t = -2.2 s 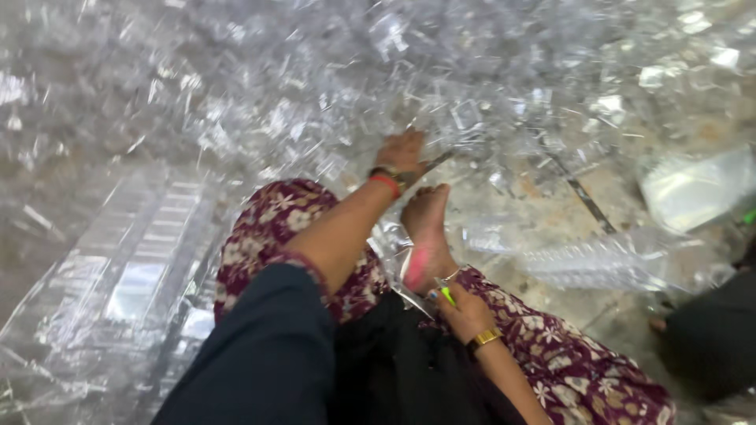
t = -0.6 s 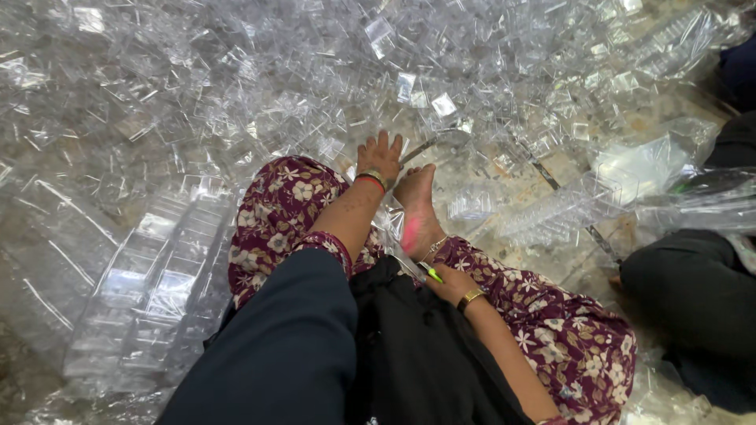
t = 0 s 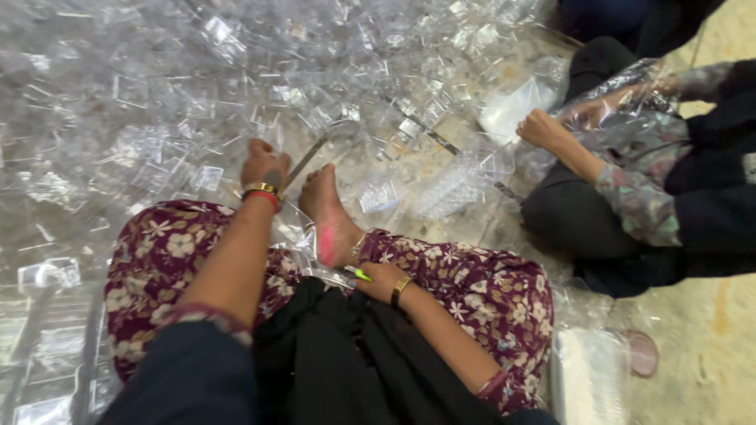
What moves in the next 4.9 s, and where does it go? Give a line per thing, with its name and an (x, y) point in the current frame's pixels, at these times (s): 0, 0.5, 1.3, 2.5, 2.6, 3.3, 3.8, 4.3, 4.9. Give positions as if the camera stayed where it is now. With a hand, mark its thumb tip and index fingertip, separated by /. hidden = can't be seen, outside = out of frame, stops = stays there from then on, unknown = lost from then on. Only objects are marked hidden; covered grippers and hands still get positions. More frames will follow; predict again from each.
lime-green craft knife: (361, 275) (408, 262) (403, 264) (377, 263) (380, 258) (388, 256) (387, 253) (384, 255) (378, 263)
small clear plastic box: (268, 138) (370, 253) (348, 239) (344, 244) (347, 243) (351, 250) (360, 248) (355, 244) (351, 244)
left hand: (289, 148)/(270, 139) (343, 258)/(365, 235) (343, 245)/(350, 208) (344, 251)/(341, 211) (345, 251)/(344, 211) (333, 232)/(341, 218) (347, 252)/(353, 216) stops
right hand: (353, 282)/(359, 273) (384, 267)/(384, 254) (379, 263)/(394, 235) (362, 256)/(375, 268) (361, 256)/(378, 263) (377, 250)/(383, 262) (362, 267)/(388, 257) (366, 260)/(384, 259) (366, 256)/(374, 268)

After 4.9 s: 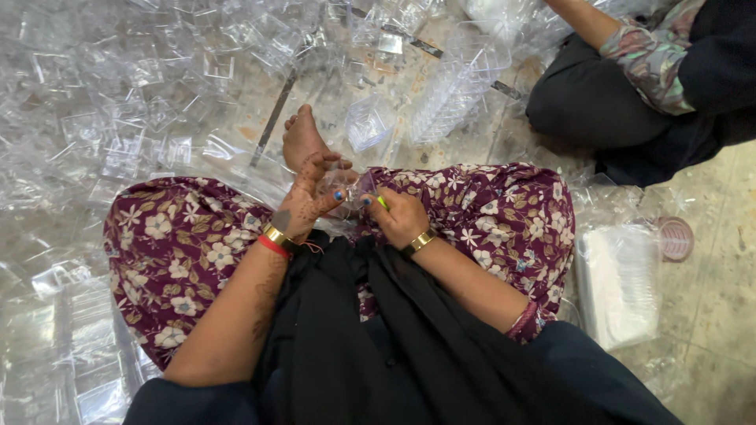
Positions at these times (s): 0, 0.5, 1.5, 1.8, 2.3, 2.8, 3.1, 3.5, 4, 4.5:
lime-green craft knife: (382, 202) (400, 193) (419, 182) (430, 172) (424, 168) (430, 162) (433, 161) (419, 168) (377, 181) (371, 184)
small clear plastic box: (347, 189) (351, 192) (383, 190) (395, 186) (386, 179) (393, 180) (394, 180) (358, 186) (368, 188) (363, 191)
left hand: (343, 197)/(340, 158) (352, 182)/(346, 164) (382, 171)/(386, 154) (395, 202)/(407, 162) (381, 151)/(397, 149) (389, 162)/(394, 161) (386, 167)/(394, 153) (365, 166)/(365, 159) (358, 192)/(359, 187) (356, 196)/(360, 190)
right hand: (366, 198)/(379, 208) (382, 191)/(392, 192) (403, 180)/(402, 180) (411, 168)/(412, 164) (406, 160)/(408, 161) (415, 156)/(414, 164) (417, 159)/(419, 159) (418, 170)/(411, 156) (391, 193)/(373, 167) (389, 194)/(370, 173)

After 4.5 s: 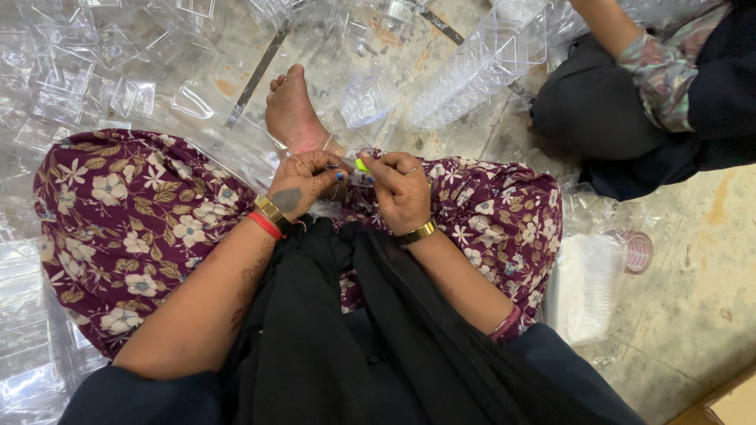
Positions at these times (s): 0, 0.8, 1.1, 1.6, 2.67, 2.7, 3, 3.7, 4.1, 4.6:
lime-green craft knife: (363, 166) (384, 173) (378, 178) (380, 182) (366, 202) (367, 202) (379, 195) (361, 164) (357, 164) (358, 171)
small clear plastic box: (352, 172) (358, 171) (356, 169) (360, 176) (332, 176) (333, 176) (334, 171) (371, 92) hidden hidden
left hand: (342, 176)/(347, 170) (347, 182)/(344, 164) (347, 179)/(354, 154) (345, 176)/(346, 159) (309, 137)/(331, 149) (308, 136)/(330, 149) (314, 143)/(332, 139) (384, 96)/(363, 72) (381, 106)/(363, 59) (145, 31)/outside
right hand: (380, 179)/(364, 155) (365, 177)/(377, 140) (355, 182)/(374, 136) (357, 184)/(370, 151) (342, 199)/(354, 158) (343, 196)/(354, 160) (361, 181)/(363, 165) (353, 171)/(352, 159) (350, 175)/(346, 164) (358, 182)/(352, 175)

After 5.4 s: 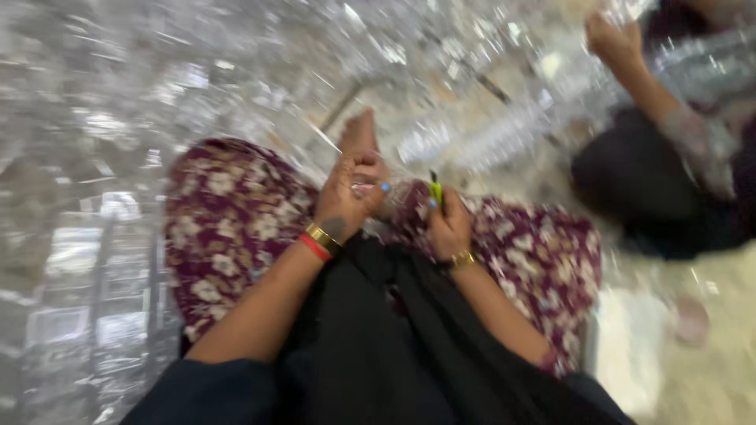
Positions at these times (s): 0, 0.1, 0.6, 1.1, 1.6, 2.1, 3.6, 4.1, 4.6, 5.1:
lime-green craft knife: (436, 192) (431, 196) (427, 198) (408, 191) (432, 191) (423, 192) (414, 214) (410, 217) (416, 216) (414, 210)
small clear plastic box: (380, 184) (398, 194) (396, 191) (387, 187) (397, 192) (389, 190) (386, 198) stops
left hand: (382, 186)/(368, 158) (395, 199)/(386, 193) (388, 213)/(393, 202) (391, 207)/(383, 199) (390, 213)/(385, 204) (389, 210)/(379, 161) (395, 216)/(383, 168) (392, 213)/(377, 163) (359, 166)/(379, 172) (376, 199)/(376, 174)
right hand: (430, 201)/(428, 191) (429, 206)/(430, 188) (418, 200)/(420, 183) (416, 203)/(412, 180) (429, 193)/(433, 175) (425, 193)/(424, 186) (395, 227)/(412, 213) (397, 217)/(408, 219) (402, 209)/(411, 219) (393, 215)/(411, 211)

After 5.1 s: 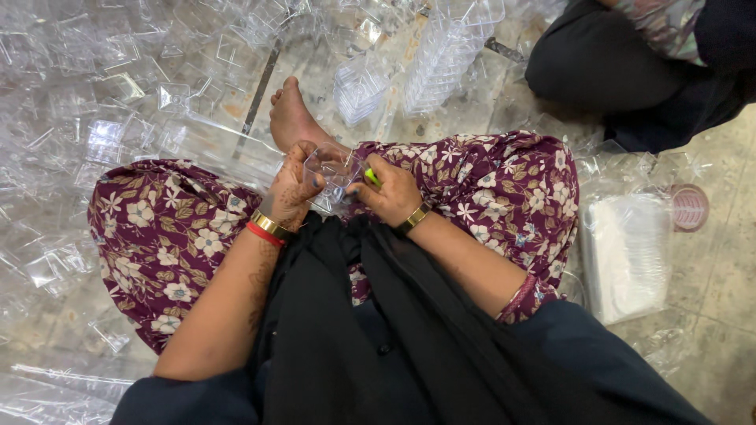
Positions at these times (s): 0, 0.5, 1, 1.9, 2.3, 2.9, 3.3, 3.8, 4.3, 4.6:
lime-green craft knife: (371, 176) (366, 180) (369, 187) (370, 175) (367, 186) (368, 181) (366, 196) (371, 178) stops
left hand: (321, 179)/(318, 151) (332, 190)/(310, 154) (309, 161)/(313, 145) (336, 191)/(334, 139) (339, 189)/(326, 138) (338, 189)/(327, 138) (311, 150)/(328, 142) (329, 183)/(332, 137) (337, 189)/(326, 137) (327, 172)/(323, 139)
right hand: (349, 189)/(371, 177) (346, 191)/(368, 178) (351, 189)/(369, 187) (346, 200)/(373, 177) (348, 190)/(373, 191) (345, 192)/(373, 185) (345, 200)/(356, 192) (345, 200)/(371, 178) (346, 191)/(370, 186) (352, 183)/(372, 188)

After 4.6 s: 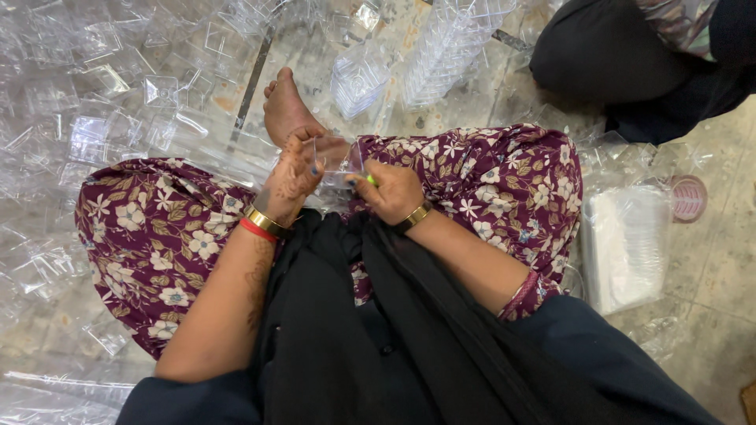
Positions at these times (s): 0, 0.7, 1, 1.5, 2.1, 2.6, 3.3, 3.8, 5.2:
left hand: (325, 169)/(320, 133) (352, 199)/(328, 139) (353, 201)/(329, 142) (351, 192)/(321, 139) (306, 154)/(344, 144) (337, 182)/(327, 136) (326, 174)/(340, 142) (308, 156)/(325, 129) (301, 150)/(327, 146)
right hand: (351, 179)/(371, 183) (349, 186)/(373, 167) (347, 197)/(372, 164) (347, 189)/(368, 181) (355, 183)/(371, 180) (345, 189)/(365, 174) (353, 175)/(370, 172) (356, 182)/(351, 174) (340, 195)/(362, 188)

